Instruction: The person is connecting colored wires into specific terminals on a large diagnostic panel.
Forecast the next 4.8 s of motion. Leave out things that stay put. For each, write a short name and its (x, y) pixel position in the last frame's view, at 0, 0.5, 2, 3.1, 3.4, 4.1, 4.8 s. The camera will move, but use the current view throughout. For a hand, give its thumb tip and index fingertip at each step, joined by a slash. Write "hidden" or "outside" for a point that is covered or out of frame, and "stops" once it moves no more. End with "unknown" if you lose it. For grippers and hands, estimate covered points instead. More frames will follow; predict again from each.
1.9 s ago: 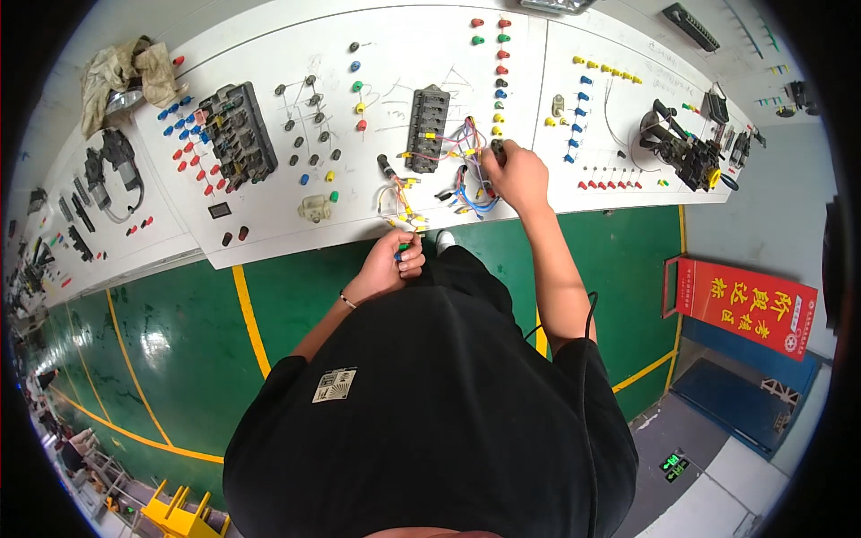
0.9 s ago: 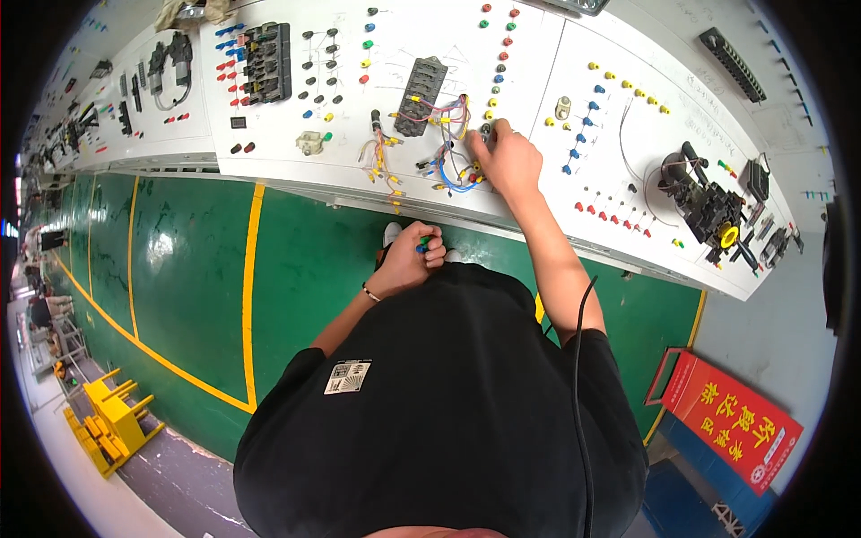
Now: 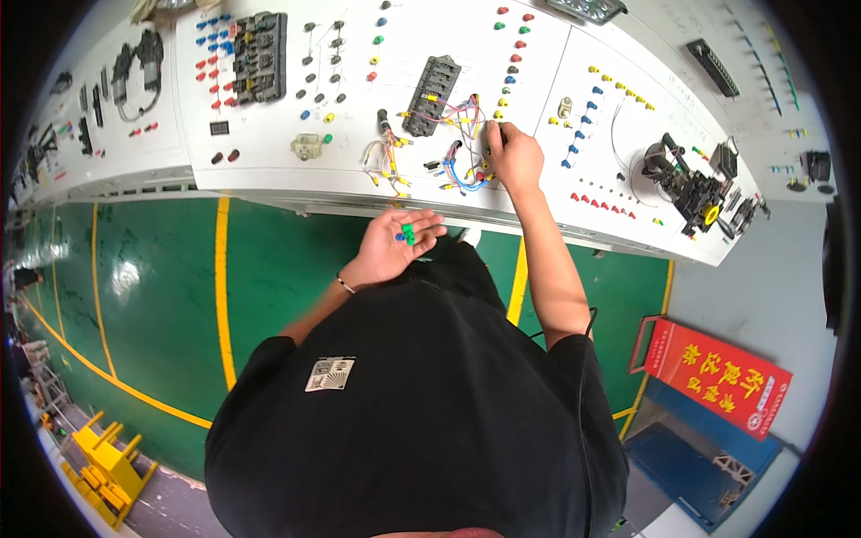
bunch of green and blue terminal caps: (406, 234) (406, 221) (391, 220) (388, 224) (385, 225) (388, 228) (387, 232)
left hand: (407, 213)/(432, 215) (407, 199)/(432, 200) (390, 202)/(412, 200) (386, 204)/(408, 201) (384, 206)/(405, 202) (385, 208)/(406, 206) (387, 212)/(404, 211)
right hand: (487, 133)/(503, 139) (492, 135)/(508, 141) (516, 167)/(531, 139) (493, 136)/(519, 112) (495, 136)/(518, 115) (496, 136)/(518, 115) (495, 135)/(504, 134)

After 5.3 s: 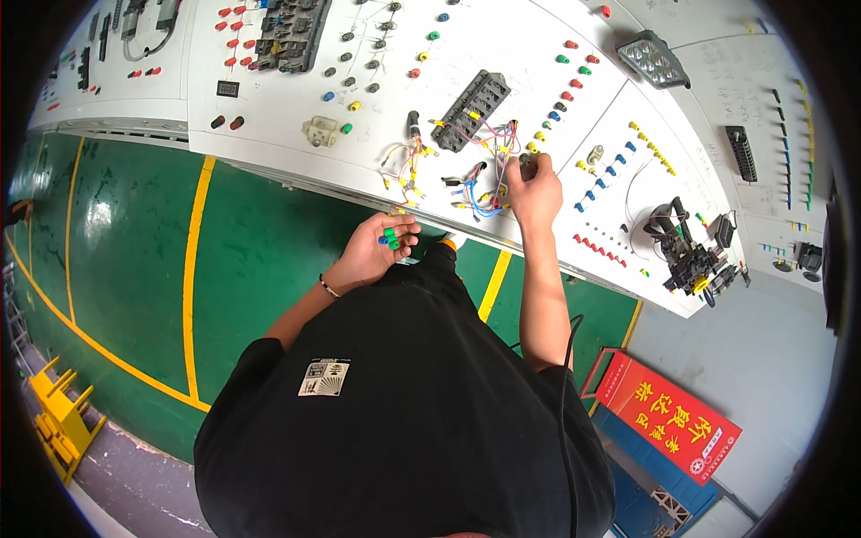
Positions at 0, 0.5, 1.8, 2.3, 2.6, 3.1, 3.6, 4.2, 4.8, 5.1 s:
bunch of green and blue terminal caps: (389, 238) (387, 239) (371, 244) (370, 244) (371, 245) (369, 247) (378, 244) (390, 243) (412, 246) (408, 252)
left hand: (394, 218)/(410, 220) (391, 218)/(409, 220) (377, 223)/(390, 224) (374, 224)/(390, 226) (374, 225)/(389, 227) (372, 226)/(390, 229) (372, 221)/(409, 217) (385, 222)/(416, 216) (415, 225)/(428, 232) (412, 223)/(428, 230)
right hand: (520, 157)/(526, 174) (520, 157)/(526, 173) (524, 157)/(530, 173) (526, 153)/(531, 167) (526, 155)/(532, 168) (523, 163)/(531, 168) (461, 221)/(463, 217) (401, 247)/(397, 230) (416, 249)/(423, 237) (417, 246)/(424, 234)

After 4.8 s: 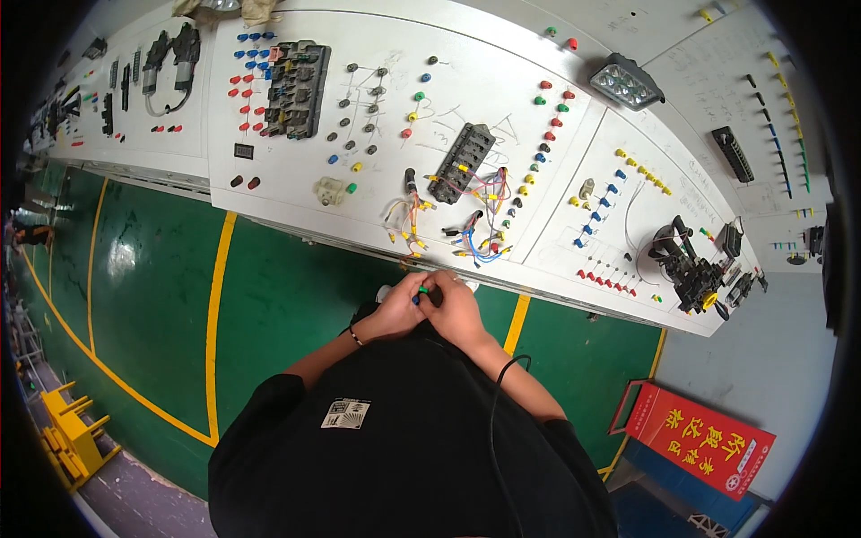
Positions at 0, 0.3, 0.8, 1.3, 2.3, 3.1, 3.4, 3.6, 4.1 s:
bunch of green and blue terminal caps: (420, 295) (417, 300) (413, 298) (407, 300) (401, 293) (390, 293) stops
green terminal cap: hidden hidden (464, 281) (543, 182) (543, 176) (545, 177) (544, 174) stops
left hand: (422, 275)/(434, 280) (419, 273)/(434, 278) (409, 269)/(442, 274) (405, 272)/(435, 274) (399, 268)/(425, 268) (386, 268)/(414, 268) stops
right hand: (423, 297)/(429, 285) (424, 294)/(430, 282) (465, 273)/(472, 267) (541, 188)/(548, 181) (534, 165)/(544, 180) (536, 168)/(543, 185) (537, 166)/(543, 184) (535, 166)/(544, 187) (532, 169)/(550, 179)

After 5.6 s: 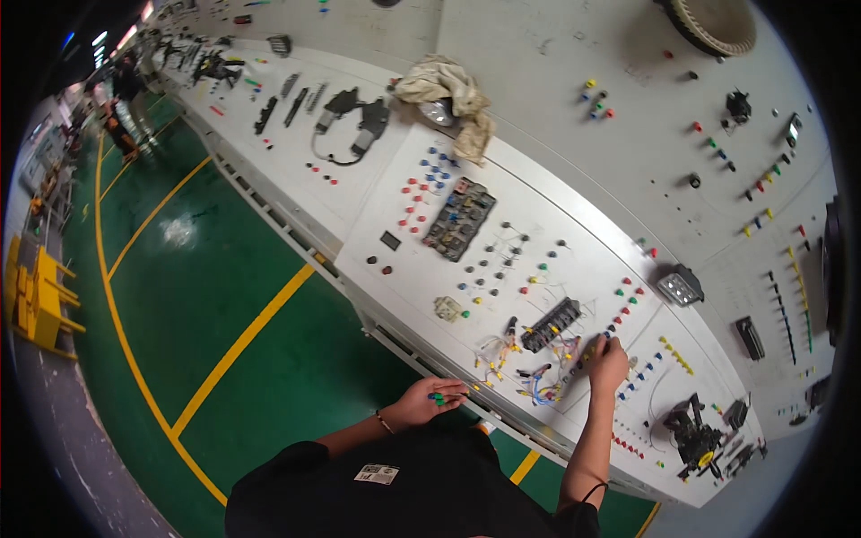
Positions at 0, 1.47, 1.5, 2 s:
bunch of green and blue terminal caps: (437, 398) (442, 410) (441, 409) (450, 420)
left hand: (445, 385)/(463, 384) (451, 394)/(467, 396) (451, 395)/(468, 397) (458, 405)/(472, 403)

